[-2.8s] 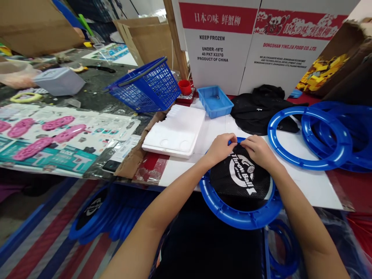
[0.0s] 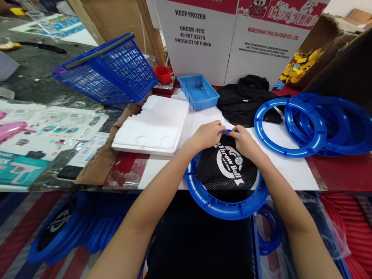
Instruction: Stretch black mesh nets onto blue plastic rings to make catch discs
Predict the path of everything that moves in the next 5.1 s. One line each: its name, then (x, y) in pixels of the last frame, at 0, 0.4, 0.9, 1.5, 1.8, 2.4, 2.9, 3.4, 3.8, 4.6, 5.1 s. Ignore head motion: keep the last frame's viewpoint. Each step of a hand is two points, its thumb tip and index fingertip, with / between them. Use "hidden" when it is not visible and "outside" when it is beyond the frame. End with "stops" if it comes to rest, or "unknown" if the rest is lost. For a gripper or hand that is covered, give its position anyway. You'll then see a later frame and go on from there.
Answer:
blue plastic ring with black mesh net: (228, 172) (232, 167) (232, 164) (223, 181) (224, 182) (224, 181) (224, 181) (224, 181) (223, 181) (227, 179) (226, 175)
left hand: (221, 133)/(226, 133) (219, 136)/(221, 132) (219, 202)/(221, 170) (228, 146)/(227, 145) (230, 144)/(227, 143) (226, 138)/(227, 141) (226, 139)/(225, 141) (225, 139)/(225, 141) (224, 138)/(224, 142) (224, 158)/(220, 149) (216, 138)/(215, 138)
right hand: (234, 136)/(224, 136) (249, 130)/(245, 128) (250, 142)/(246, 142) (232, 147)/(230, 150) (236, 143)/(232, 144) (238, 141)/(227, 141) (237, 140)/(227, 141) (237, 140)/(226, 141) (236, 140)/(226, 141) (232, 151)/(228, 146) (238, 140)/(239, 141)

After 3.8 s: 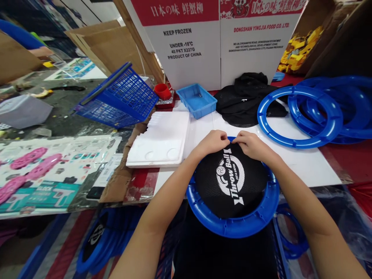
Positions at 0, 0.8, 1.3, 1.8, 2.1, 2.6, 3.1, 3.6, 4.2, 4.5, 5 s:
left hand: (227, 141)/(227, 144) (229, 162)/(224, 152) (219, 142)/(217, 142) (216, 142)/(215, 143) (217, 141)/(215, 143) (225, 141)/(226, 141) (223, 139)/(224, 137) (223, 139)/(222, 138) (223, 138)/(223, 138) (228, 138)/(229, 140) (225, 138)/(226, 141)
right hand: (239, 141)/(230, 144) (237, 153)/(232, 148) (241, 141)/(242, 142) (242, 139)/(242, 141) (243, 139)/(243, 142) (237, 140)/(237, 141) (236, 137)/(237, 140) (236, 139)/(236, 140) (237, 138)/(237, 140) (232, 138)/(230, 139) (231, 138)/(230, 140)

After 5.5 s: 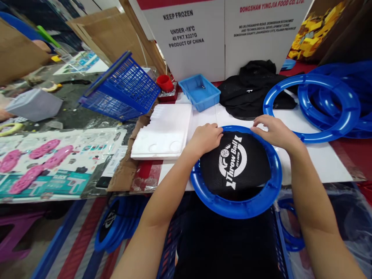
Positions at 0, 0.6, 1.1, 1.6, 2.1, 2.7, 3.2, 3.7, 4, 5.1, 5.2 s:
blue plastic ring with black mesh net: (236, 169) (243, 176) (240, 182) (241, 179) (242, 177) (242, 177) (241, 176) (241, 175) (240, 176) (237, 162) (238, 164)
left hand: (222, 135)/(220, 137) (236, 149)/(241, 140) (227, 149)/(224, 147) (228, 139)/(224, 139) (228, 137)/(226, 136) (225, 137)/(227, 138) (236, 135)/(237, 138) (234, 133)/(235, 135) (234, 133)/(237, 134) (217, 140)/(205, 145) (216, 142)/(205, 142)
right hand: (250, 128)/(251, 129) (244, 153)/(243, 146) (246, 148)/(250, 148) (247, 138)/(251, 139) (248, 136)/(252, 138) (248, 137)/(248, 138) (242, 136)/(244, 138) (242, 133)/(242, 135) (242, 134)/(244, 135) (253, 144)/(255, 142) (253, 150)/(253, 143)

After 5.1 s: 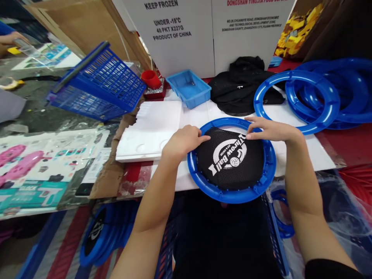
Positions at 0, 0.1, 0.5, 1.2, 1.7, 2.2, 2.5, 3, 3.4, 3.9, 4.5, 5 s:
blue plastic ring with black mesh net: (231, 159) (232, 161) (229, 164) (231, 168) (234, 167) (235, 166) (238, 164) (237, 164) (236, 164) stops
left hand: (210, 138)/(198, 143) (209, 140)/(197, 141) (224, 152)/(221, 139) (226, 151)/(222, 144) (218, 134)/(216, 136) (215, 131)/(213, 133) (216, 133)/(214, 134) (213, 134)/(215, 133) (210, 131)/(215, 132) (210, 130)/(215, 132) (212, 131)/(214, 131) (218, 132)/(219, 132)
right hand: (246, 139)/(247, 137) (246, 145)/(245, 139) (240, 145)/(242, 141) (245, 145)/(241, 141) (246, 136)/(248, 136) (247, 129)/(251, 132) (246, 127)/(247, 130) (247, 128)/(248, 131) (247, 129)/(250, 131) (246, 129)/(248, 131) (246, 130)/(247, 132) (243, 129)/(241, 130)

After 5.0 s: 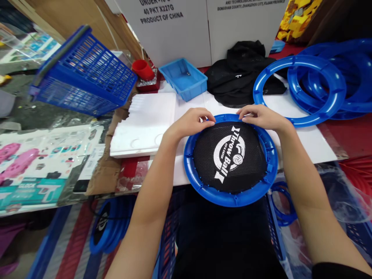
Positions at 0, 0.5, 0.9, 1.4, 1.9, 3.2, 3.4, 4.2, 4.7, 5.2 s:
left hand: (214, 125)/(216, 125) (215, 125)/(216, 125) (214, 122)/(214, 120) (213, 121)/(215, 120) (213, 120)/(220, 122) (219, 118)/(218, 121) (220, 121)/(222, 120) (221, 127)/(216, 129) (225, 131)/(222, 133) (218, 123)/(219, 124)
right hand: (241, 122)/(239, 123) (236, 127)/(237, 125) (237, 117)/(239, 121) (236, 118)/(236, 120) (235, 116)/(234, 120) (229, 117)/(230, 120) (233, 113)/(234, 115) (239, 134)/(238, 127) (235, 136)/(239, 134) (239, 122)/(241, 124)

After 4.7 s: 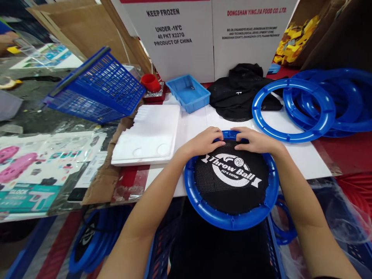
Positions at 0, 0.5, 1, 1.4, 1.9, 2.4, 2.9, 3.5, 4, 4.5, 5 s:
blue plastic ring: (294, 109) (294, 109) (294, 109) (294, 109) (294, 109) (294, 109) (294, 109) (294, 109) (294, 109) (299, 109) (357, 67)
left hand: (226, 144)/(223, 145) (220, 135)/(220, 136) (219, 133)/(221, 128) (219, 133)/(221, 131) (220, 132)/(221, 130) (226, 134)/(228, 135) (223, 132)/(224, 129) (222, 131)/(229, 134) (226, 146)/(235, 138) (238, 159)/(241, 140) (198, 227)/(216, 226)
right hand: (235, 148)/(239, 147) (239, 135)/(241, 137) (239, 133)/(240, 136) (239, 133)/(239, 137) (238, 132)/(237, 134) (232, 135)/(233, 135) (232, 130)/(231, 131) (232, 132)/(234, 133) (233, 137)/(232, 138) (256, 120)/(264, 105) (340, 119)/(366, 95)

